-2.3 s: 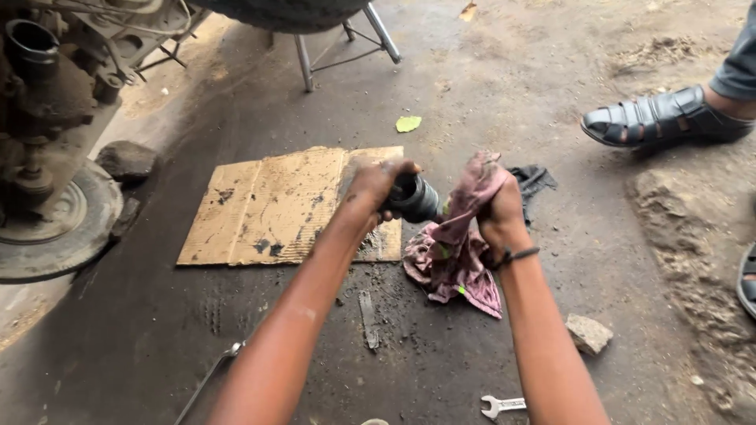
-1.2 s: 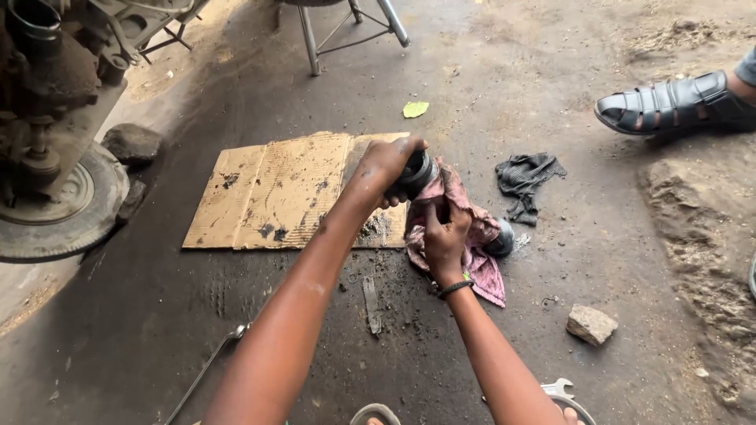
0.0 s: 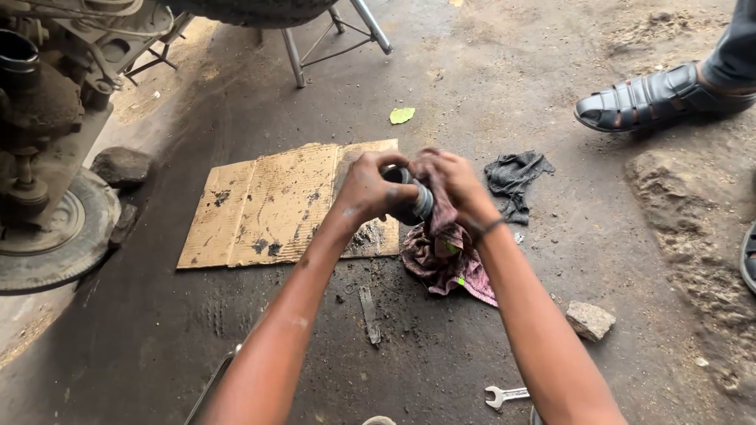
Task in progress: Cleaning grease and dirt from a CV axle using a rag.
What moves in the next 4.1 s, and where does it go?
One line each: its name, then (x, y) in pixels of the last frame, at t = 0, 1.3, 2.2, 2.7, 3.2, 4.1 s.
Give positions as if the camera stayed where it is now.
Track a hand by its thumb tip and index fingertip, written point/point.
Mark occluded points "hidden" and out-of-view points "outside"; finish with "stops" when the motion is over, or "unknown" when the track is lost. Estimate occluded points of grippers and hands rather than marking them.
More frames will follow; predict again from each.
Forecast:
CV axle with black rubber boot: (432, 217) (443, 204) (452, 203) (448, 207) stops
grease-stained pink rag: (439, 198) (443, 192) (440, 193) (456, 206) (479, 188) (460, 201)
left hand: (413, 193)/(410, 175) (414, 157)/(410, 156) (435, 154)/(424, 158) (436, 180)/(423, 159) (435, 183)/(435, 152) (425, 146)/(418, 158)
right hand: (423, 164)/(415, 166) (433, 191)/(435, 183) (438, 182)/(440, 169) (438, 166)/(428, 163) (490, 152)/(469, 137) (444, 152)/(441, 157)

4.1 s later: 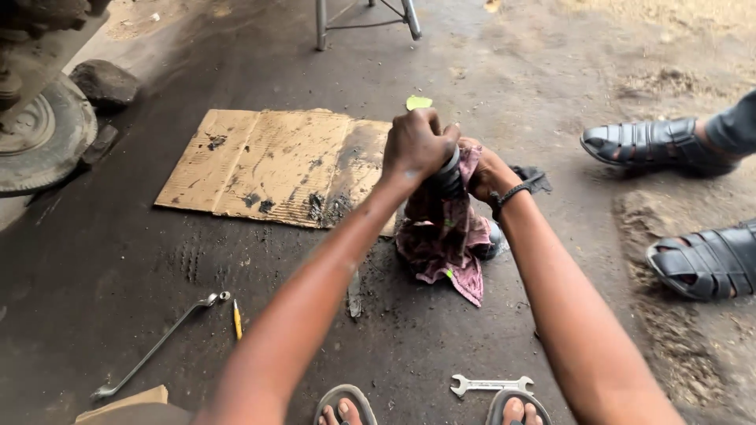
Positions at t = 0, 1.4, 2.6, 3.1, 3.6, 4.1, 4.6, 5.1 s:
CV axle with black rubber boot: (457, 198) (477, 201) (470, 205) (458, 203) (451, 200) (468, 208) (475, 196) (465, 180)
grease-stained pink rag: (455, 195) (469, 209) (467, 216) (454, 203) (457, 201) (469, 216) (614, 115) (472, 203)
left hand: (449, 132)/(439, 141) (472, 200)/(484, 147) (470, 185)/(480, 161) (489, 142)/(468, 111) (476, 125)/(438, 156) (474, 184)/(466, 159) (519, 91)/(475, 104) (489, 57)/(448, 72)
right hand: (452, 145)/(447, 149) (478, 132)/(468, 140) (468, 158)/(460, 159) (461, 167)/(447, 168) (458, 173)/(450, 168) (468, 159)/(460, 160) (676, 83)/(634, 60) (461, 198)/(466, 183)

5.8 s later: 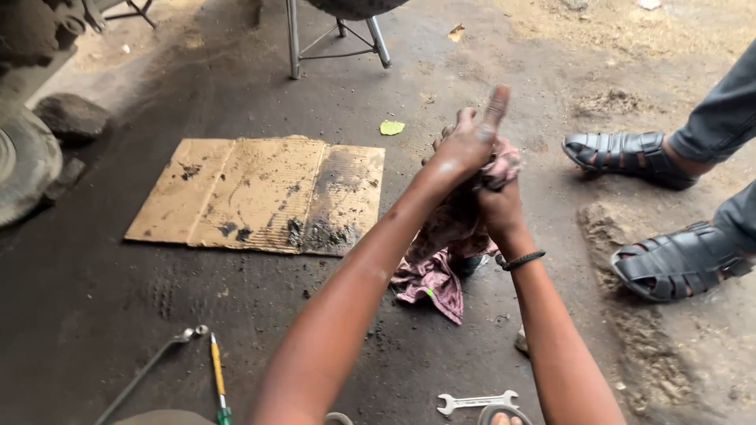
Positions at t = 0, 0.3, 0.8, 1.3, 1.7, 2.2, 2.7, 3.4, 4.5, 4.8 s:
CV axle with black rubber boot: (472, 201) (480, 201) (504, 211) (489, 216) (493, 202) (502, 197) (485, 192) (490, 180) (498, 187) (492, 191)
grease-stained pink rag: (475, 195) (471, 192) (511, 202) (510, 199) (489, 215) (404, 202) (479, 119) (461, 205) (464, 177) (411, 192)
left hand: (503, 94)/(470, 110) (424, 203)/(412, 214) (509, 198)/(498, 174) (499, 214)/(501, 193) (482, 219)/(474, 208) (381, 157)/(383, 167) (479, 149)/(470, 126) (471, 221)/(468, 225) (480, 175)/(479, 167) (400, 171)/(406, 177)
right hand: (464, 173)/(467, 142) (539, 135)/(494, 146) (562, 146)/(535, 155) (444, 161)/(449, 148) (454, 135)/(456, 150) (477, 91)/(481, 124) (461, 131)/(464, 125) (469, 80)/(464, 108) (482, 95)/(475, 82) (478, 83)/(465, 90)

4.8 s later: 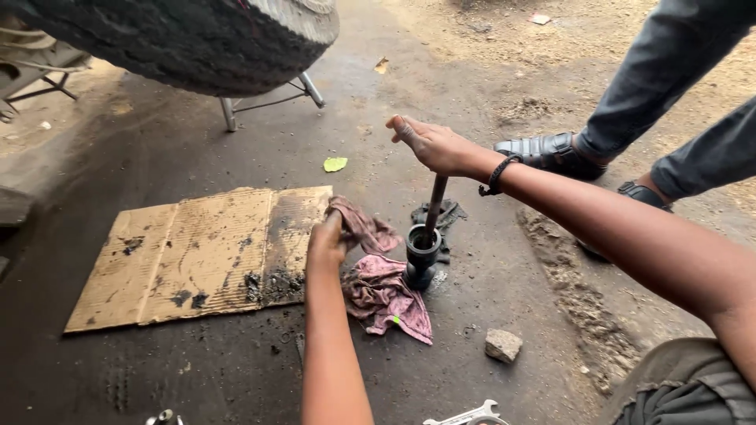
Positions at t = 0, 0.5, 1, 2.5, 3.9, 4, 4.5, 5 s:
CV axle with black rubber boot: (432, 217) (425, 214) (433, 215) (420, 223) (431, 224) (438, 227) (441, 231) (434, 227)
grease-stained pink rag: (360, 227) (428, 185) (436, 214) (382, 189) (431, 200) (445, 210) (450, 211) (434, 239)
left hand: (345, 208)/(353, 212) (438, 174)/(420, 163) (425, 201)/(434, 196) (382, 186)/(382, 175) (440, 195)/(446, 185) (436, 198)/(447, 200) (444, 211)/(447, 199) (422, 243)/(421, 237)
right hand: (398, 120)/(390, 125) (385, 123)/(385, 133) (395, 134)/(390, 142) (393, 156)/(385, 147) (408, 142)/(397, 145) (410, 140)/(401, 142) (411, 166)/(405, 159) (417, 166)/(421, 164)

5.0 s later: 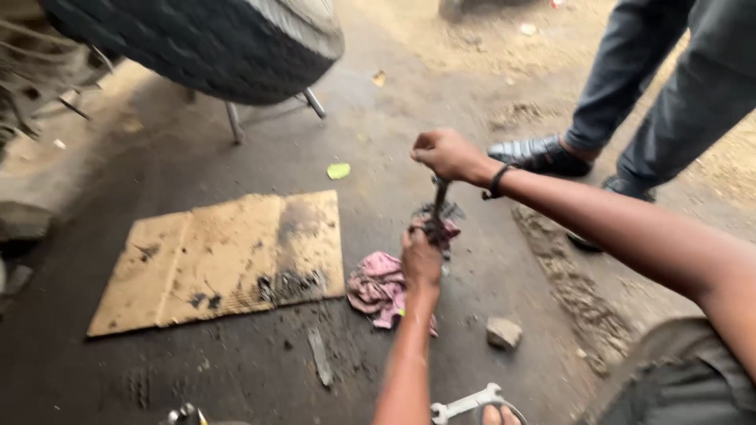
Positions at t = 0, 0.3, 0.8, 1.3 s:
grease-stained pink rag: (435, 233) (435, 239) (445, 205) (461, 183)
left hand: (424, 237)/(423, 231) (436, 232)/(432, 219) (446, 201)/(439, 190) (419, 198)/(416, 160)
right hand: (417, 162)/(421, 161) (413, 183)/(411, 177) (399, 160)/(402, 189) (437, 145)/(437, 164)

